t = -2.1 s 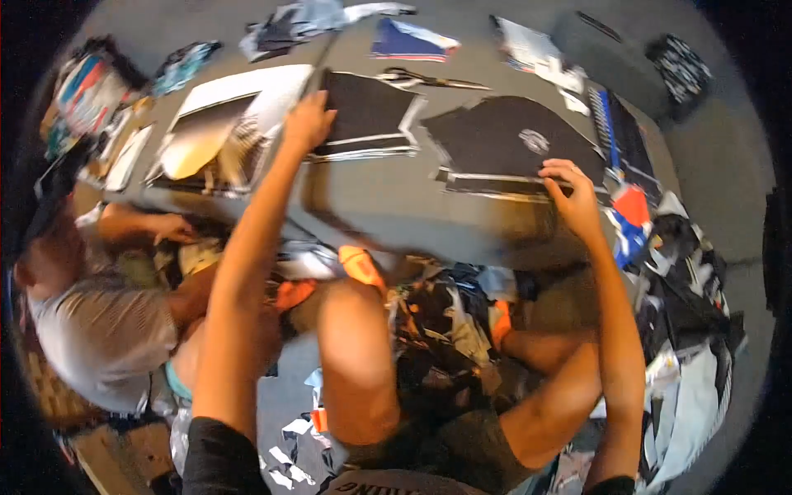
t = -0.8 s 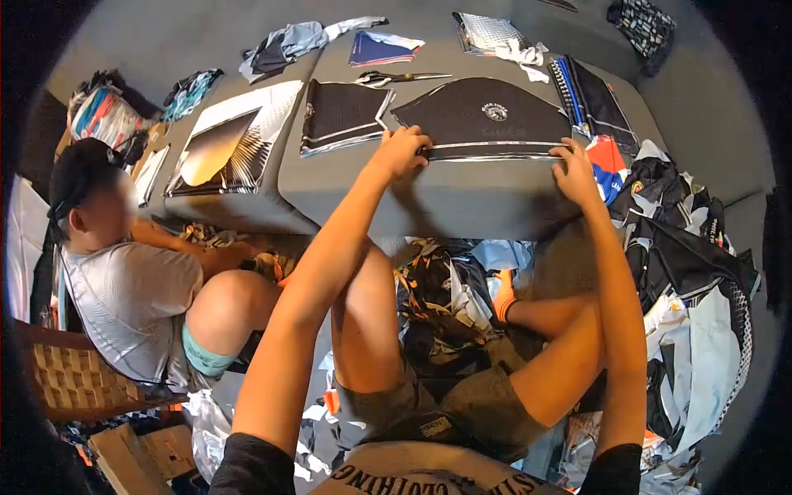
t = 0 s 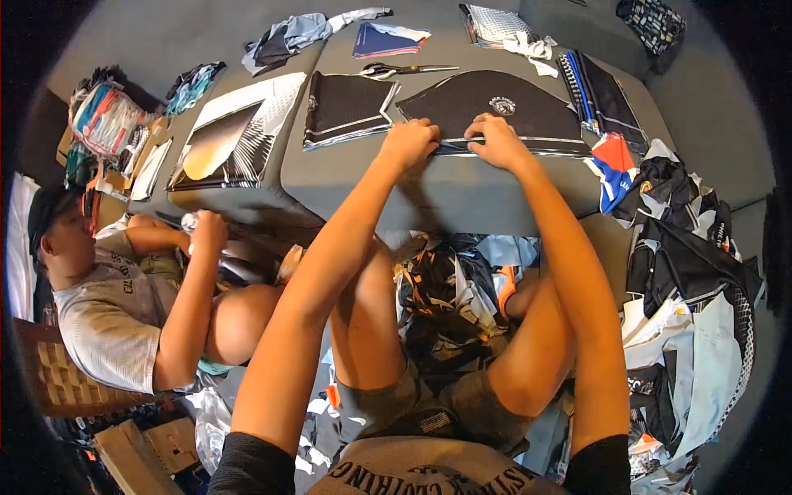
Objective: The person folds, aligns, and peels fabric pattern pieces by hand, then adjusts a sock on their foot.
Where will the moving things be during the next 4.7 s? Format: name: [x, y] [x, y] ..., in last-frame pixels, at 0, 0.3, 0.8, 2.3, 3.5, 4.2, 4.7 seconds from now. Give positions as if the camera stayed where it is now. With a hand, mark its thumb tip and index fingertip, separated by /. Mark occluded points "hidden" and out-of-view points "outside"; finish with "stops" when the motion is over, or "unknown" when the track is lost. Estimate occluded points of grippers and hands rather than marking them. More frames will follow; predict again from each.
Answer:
black sleeve panel with logo and Philippines print: [493, 111] [493, 111] [494, 111] [497, 122] [445, 329] [440, 329] [445, 337]
left hand: [431, 142]/[429, 137] [434, 142]/[432, 136] [433, 138]/[429, 137] [410, 71]/[410, 59] [342, 281]/[350, 269] [432, 264]/[442, 241] [552, 295]/[553, 289]
right hand: [476, 144]/[471, 137] [471, 142]/[468, 136] [462, 146]/[461, 139] [604, 163]/[604, 152] [544, 287]/[536, 286] [550, 294]/[541, 293] [559, 301]/[551, 296]

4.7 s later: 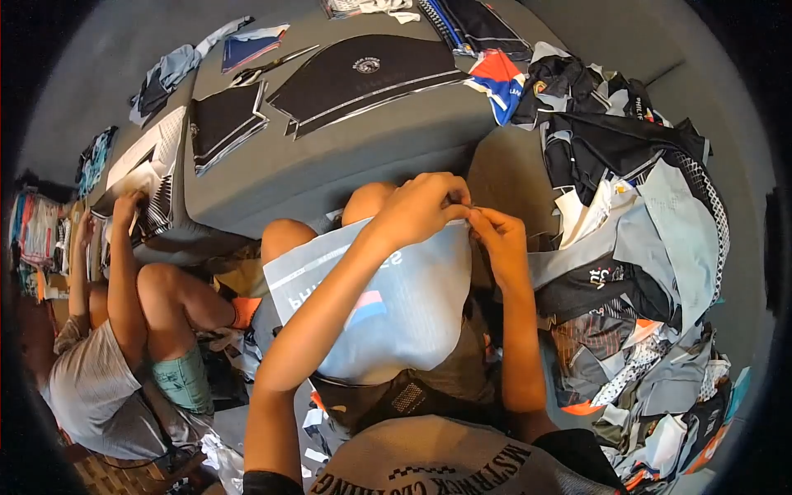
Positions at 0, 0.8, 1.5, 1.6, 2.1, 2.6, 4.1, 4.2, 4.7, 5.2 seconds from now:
left hand: [460, 212]/[460, 206] [467, 222]/[469, 217] [467, 215]/[475, 197] [466, 216]/[475, 197] [465, 219]/[478, 193] [462, 220]/[480, 184] [454, 217]/[477, 163] [454, 217]/[477, 162] [454, 220]/[479, 161] [463, 224]/[487, 163]

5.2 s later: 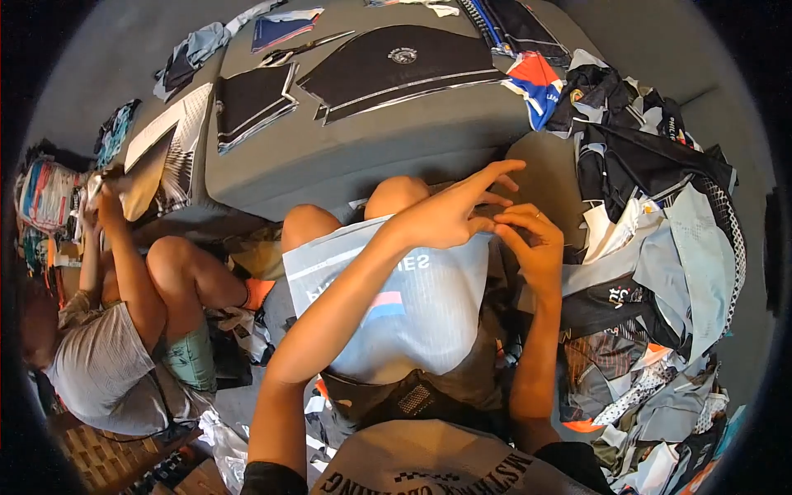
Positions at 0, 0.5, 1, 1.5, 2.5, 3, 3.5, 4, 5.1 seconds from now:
black sleeve panel with logo and Philippines print: [395, 301] [392, 300] [387, 298] [390, 294] [424, 291] [434, 292] [416, 258] stops
left hand: [493, 229]/[523, 169] [270, 240]/[267, 211] [290, 281]/[297, 274] [268, 270]/[270, 262] [426, 273]/[423, 268] [441, 277]/[443, 266] [442, 278]/[447, 267] [442, 278]/[449, 268] [436, 273]/[449, 268]
right hand: [504, 231]/[504, 220] [509, 218]/[506, 214] [521, 206]/[517, 201] [533, 210]/[528, 205] [494, 274]/[489, 264] [476, 269]/[478, 257] [459, 279]/[460, 269] [454, 283]/[455, 273] [451, 284]/[450, 272]

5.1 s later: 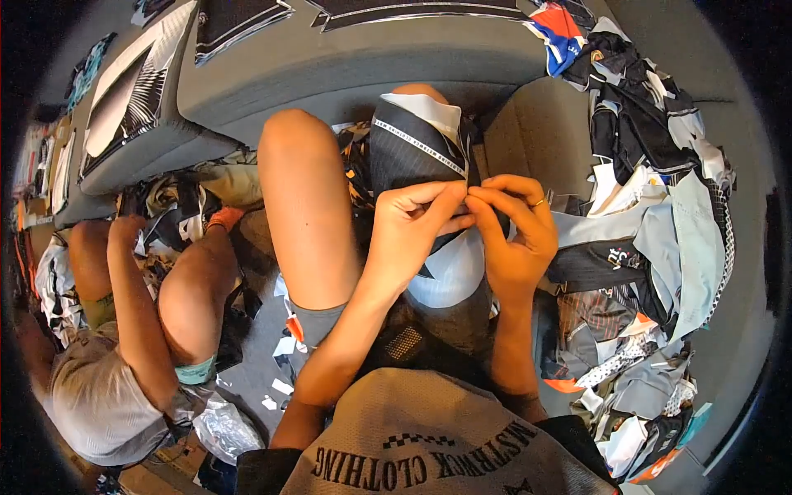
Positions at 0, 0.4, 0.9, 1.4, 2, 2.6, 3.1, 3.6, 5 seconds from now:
black sleeve panel with logo and Philippines print: [427, 173] [426, 174] [420, 170] [426, 181] [448, 215] [484, 196] [473, 64] outside [232, 2]
left hand: [457, 194]/[470, 191] [445, 185]/[466, 188] [428, 176]/[472, 183] [449, 190]/[479, 192] [458, 152]/[465, 125] [406, 132]/[417, 120] [306, 20]/[307, 21] unknown
right hand: [473, 209]/[475, 194] [467, 208]/[470, 189] [479, 197]/[476, 180] [484, 203]/[483, 187] [511, 193]/[510, 181] [609, 174]/[609, 162] [648, 58]/[634, 42] unknown

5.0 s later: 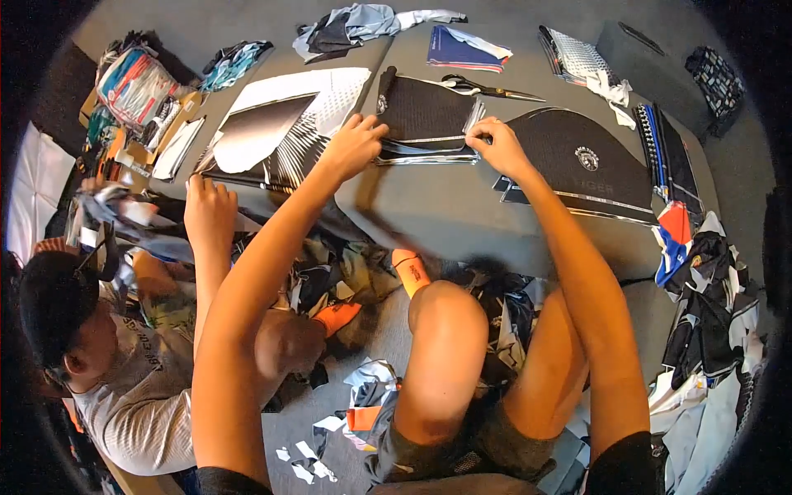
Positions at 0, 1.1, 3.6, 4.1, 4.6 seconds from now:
left hand: [373, 146]/[369, 144] [401, 99]/[407, 86] [388, 158]/[384, 108] unknown
right hand: [471, 142]/[471, 141] [465, 137]/[459, 123] unknown

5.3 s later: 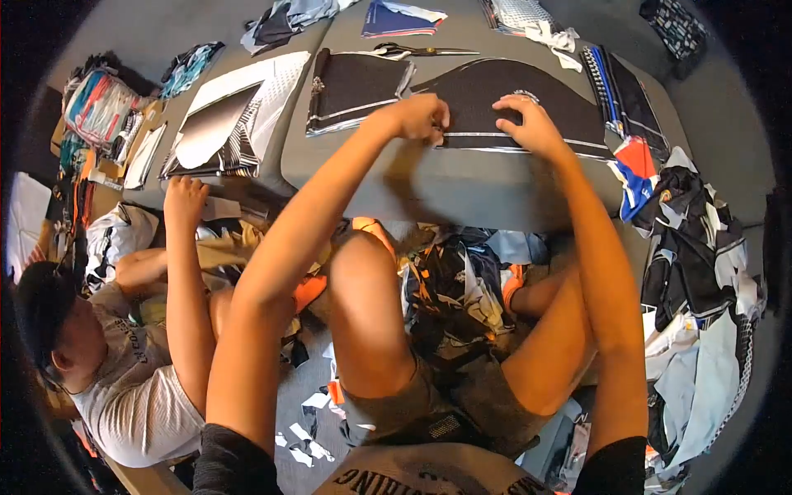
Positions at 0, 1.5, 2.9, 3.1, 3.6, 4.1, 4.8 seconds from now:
black sleeve panel with logo and Philippines print: [510, 106] [521, 107] [449, 382] [438, 399] [442, 345] [450, 351] [493, 349]
left hand: [434, 139]/[438, 129] [447, 114]/[452, 113] [63, 377]/[47, 319] [242, 300]/[244, 281] [323, 271]/[326, 268] [387, 321]/[388, 314] [508, 339]/[509, 327]
right hand: [502, 121]/[497, 107] [468, 120]/[469, 116] [671, 341]/[671, 322] [598, 361]/[585, 362] [550, 312]/[539, 308] [557, 306]/[551, 299] [529, 343]/[535, 335]

